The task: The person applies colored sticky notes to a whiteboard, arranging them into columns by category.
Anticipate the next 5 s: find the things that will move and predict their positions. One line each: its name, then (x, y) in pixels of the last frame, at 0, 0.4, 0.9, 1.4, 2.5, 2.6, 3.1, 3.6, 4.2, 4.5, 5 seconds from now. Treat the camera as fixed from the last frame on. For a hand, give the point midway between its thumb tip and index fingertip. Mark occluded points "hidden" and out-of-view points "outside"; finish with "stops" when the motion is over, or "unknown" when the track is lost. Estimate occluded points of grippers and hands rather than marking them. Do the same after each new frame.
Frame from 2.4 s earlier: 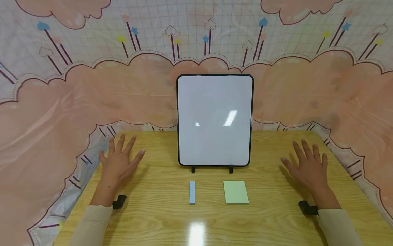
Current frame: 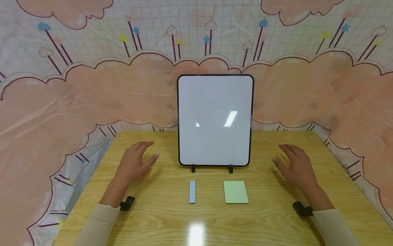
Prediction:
left hand: (152, 149) (156, 151) (161, 154) (166, 158) (178, 165) (179, 166) (185, 168) (192, 172) (199, 176) (204, 178) (210, 181)
right hand: (272, 153) (270, 154) (266, 155) (263, 157) (257, 161) (256, 161) (253, 164) (250, 169) (247, 173) (245, 175) (241, 179)

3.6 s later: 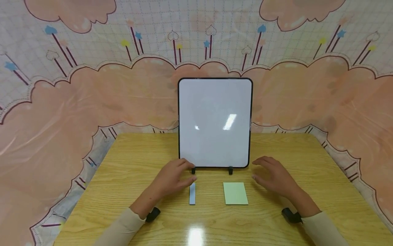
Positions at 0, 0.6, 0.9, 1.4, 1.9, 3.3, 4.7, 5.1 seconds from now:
left hand: (191, 173) (198, 177) (204, 179) (209, 182) (215, 184) (226, 195) (229, 197) (229, 196)
right hand: (248, 170) (246, 174) (244, 176) (240, 180) (235, 185) (232, 196) stops

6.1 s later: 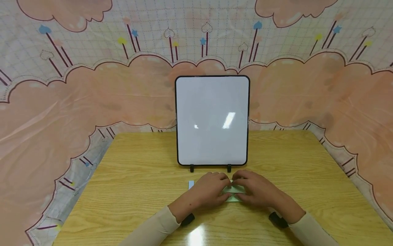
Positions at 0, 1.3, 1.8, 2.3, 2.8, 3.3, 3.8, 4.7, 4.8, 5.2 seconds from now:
left hand: (227, 191) (233, 195) (236, 204) (235, 211) (233, 211) (228, 210) (226, 208) stops

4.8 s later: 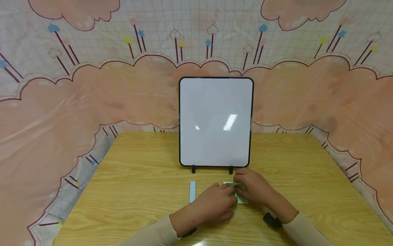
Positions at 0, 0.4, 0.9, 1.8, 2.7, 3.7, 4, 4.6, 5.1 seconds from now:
light green square sticky note: (234, 184) (234, 184) (233, 183) (233, 179) (231, 175) (230, 164) (230, 160) (229, 156) (230, 150)
right hand: (231, 187) (231, 187) (231, 185) (230, 181) (230, 176) (229, 166) (230, 163) (228, 157) (230, 150)

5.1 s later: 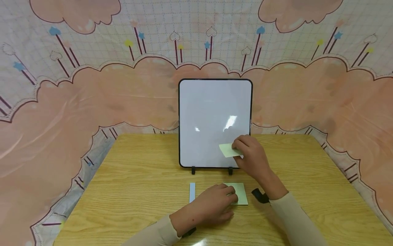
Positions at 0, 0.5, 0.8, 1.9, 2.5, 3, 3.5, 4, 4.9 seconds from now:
light green square sticky note: (231, 150) (230, 142) (230, 139) (231, 133) (232, 131) (232, 127) (230, 123) (230, 121) (231, 120)
right hand: (230, 151) (230, 143) (230, 140) (231, 134) (234, 130) (234, 127) (231, 123) (231, 121) (232, 119)

